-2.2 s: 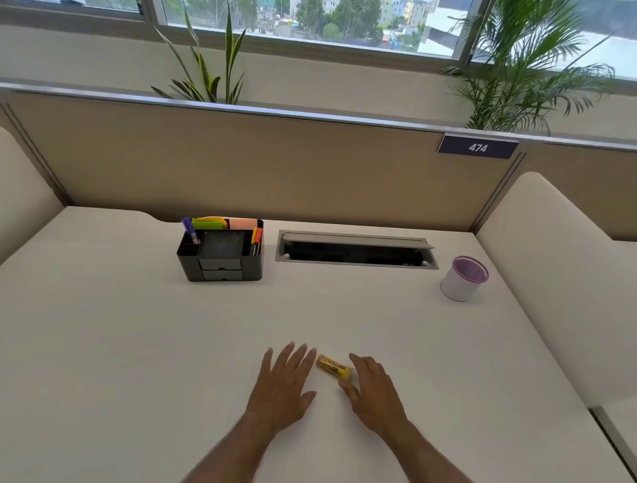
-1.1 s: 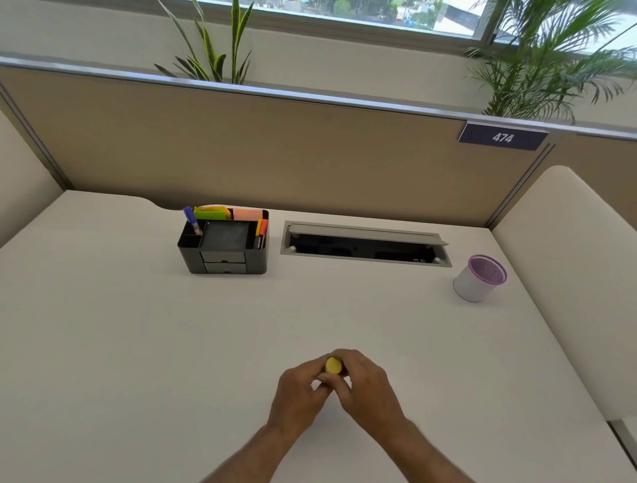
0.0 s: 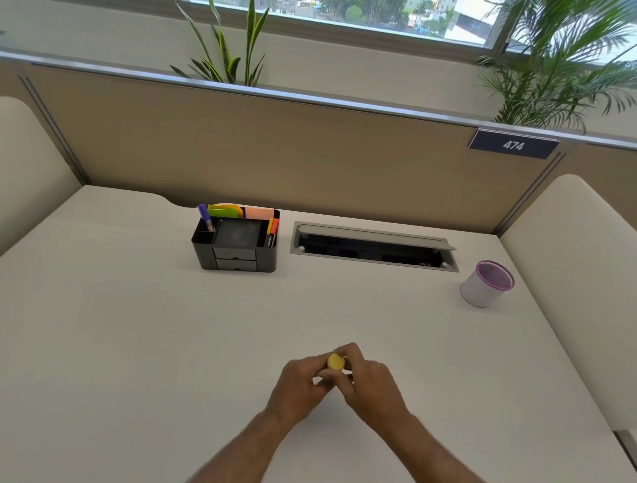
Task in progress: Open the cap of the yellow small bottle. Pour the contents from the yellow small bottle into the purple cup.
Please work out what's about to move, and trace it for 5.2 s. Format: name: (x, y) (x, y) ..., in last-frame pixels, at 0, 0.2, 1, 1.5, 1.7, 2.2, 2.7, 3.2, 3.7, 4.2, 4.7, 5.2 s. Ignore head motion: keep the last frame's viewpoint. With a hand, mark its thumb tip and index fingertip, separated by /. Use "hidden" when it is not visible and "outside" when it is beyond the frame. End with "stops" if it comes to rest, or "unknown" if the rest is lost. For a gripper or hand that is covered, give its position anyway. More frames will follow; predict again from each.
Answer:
small yellow translucent bottle: (332, 369) (329, 360) (317, 361) (328, 358) (348, 348) (423, 314) (517, 278) (507, 272) (508, 265) stops
yellow bottle cap: (336, 362) (345, 348) (340, 380) (340, 385) (340, 385) (340, 385) hidden hidden hidden hidden hidden hidden
left hand: (338, 376)/(344, 358) (340, 367)/(340, 348) (327, 372)/(324, 353) (339, 368)/(336, 350) (361, 355)/(359, 339) (415, 332)/(401, 301) (441, 333)/(429, 298) (438, 335)/(427, 304) stops
right hand: (325, 369)/(337, 355) (333, 356)/(343, 336) (322, 391)/(341, 380) (328, 386)/(340, 355) (347, 366)/(350, 342) (413, 325)/(425, 313) (510, 285)/(518, 276) (507, 276)/(510, 267) (504, 261)/(514, 255) (501, 259)/(522, 247) (503, 261)/(525, 246) (502, 264)/(520, 251)

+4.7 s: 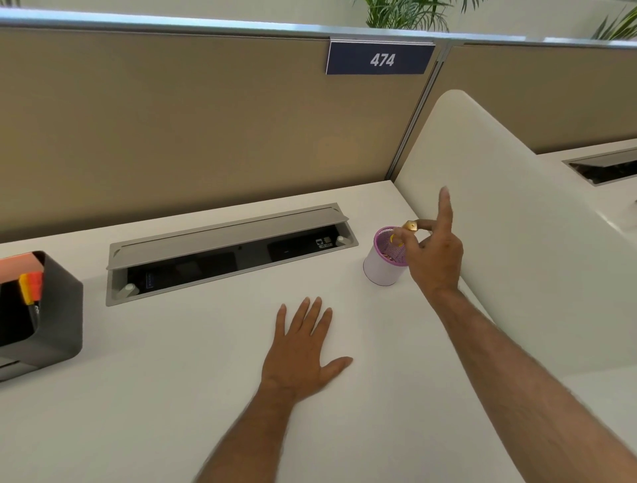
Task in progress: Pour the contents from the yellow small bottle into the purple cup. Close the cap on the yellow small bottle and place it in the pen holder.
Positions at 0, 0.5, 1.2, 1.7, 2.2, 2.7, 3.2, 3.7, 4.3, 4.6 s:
small yellow translucent bottle: (403, 232) (405, 235) (402, 238) (401, 237) (404, 232) (407, 228) (405, 230) (396, 250) (399, 233) (402, 231)
left hand: (347, 353)/(326, 308) (347, 353)/(327, 308) (347, 353)/(326, 308) (347, 353)/(326, 308) (347, 353)/(326, 308) (347, 353)/(327, 308) (364, 312)/(340, 279) (399, 258)/(393, 238) (392, 238)/(398, 222) (390, 237)/(397, 223)
right hand: (402, 230)/(423, 203) (401, 234)/(418, 212) (402, 233)/(416, 214) (399, 229)/(415, 219) (403, 227)/(416, 214) (404, 223)/(423, 208) (420, 236)/(415, 230) (418, 248)/(413, 241) (398, 245)/(401, 229) (397, 242)/(397, 229)

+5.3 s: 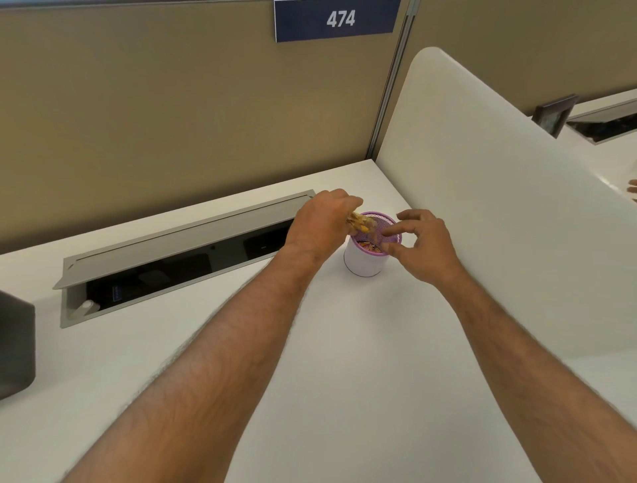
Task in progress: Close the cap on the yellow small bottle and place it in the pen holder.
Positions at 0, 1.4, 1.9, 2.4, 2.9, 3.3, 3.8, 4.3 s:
small yellow translucent bottle: (361, 222) (368, 217) (344, 242) (191, 370) outside outside outside outside
left hand: (354, 226)/(356, 201) (376, 227)/(363, 184) (325, 239)/(320, 227) (210, 384)/(188, 358) outside outside outside outside
right hand: (382, 245)/(383, 232) (385, 237)/(398, 199) (339, 255)/(348, 232) (198, 423)/(243, 381) outside outside outside outside

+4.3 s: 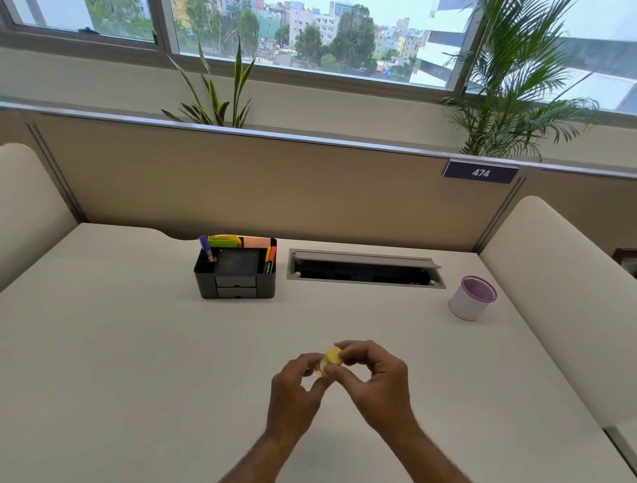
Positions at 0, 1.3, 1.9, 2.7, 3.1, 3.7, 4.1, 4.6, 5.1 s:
small yellow translucent bottle: (325, 365) (327, 369) (328, 367) (325, 364) (321, 362) (285, 312) (223, 258) (206, 267) (202, 271)
yellow bottle cap: (334, 356) (340, 362) (341, 361) (340, 363) (335, 360) (298, 306) (233, 250) (208, 262) (201, 266)
left hand: (333, 375)/(328, 361) (334, 376)/(336, 354) (343, 378)/(331, 360) (337, 374)/(327, 361) (332, 371)/(324, 358) (268, 359)/(253, 340) (239, 351)/(220, 333) (238, 351)/(224, 328) (238, 351)/(224, 329)
right hand: (328, 372)/(338, 358) (336, 373)/(337, 352) (335, 373)/(340, 351) (331, 378)/(342, 359) (326, 376)/(338, 355) (290, 314)/(298, 297) (226, 255)/(232, 242) (201, 269)/(206, 260) (196, 272)/(205, 263)

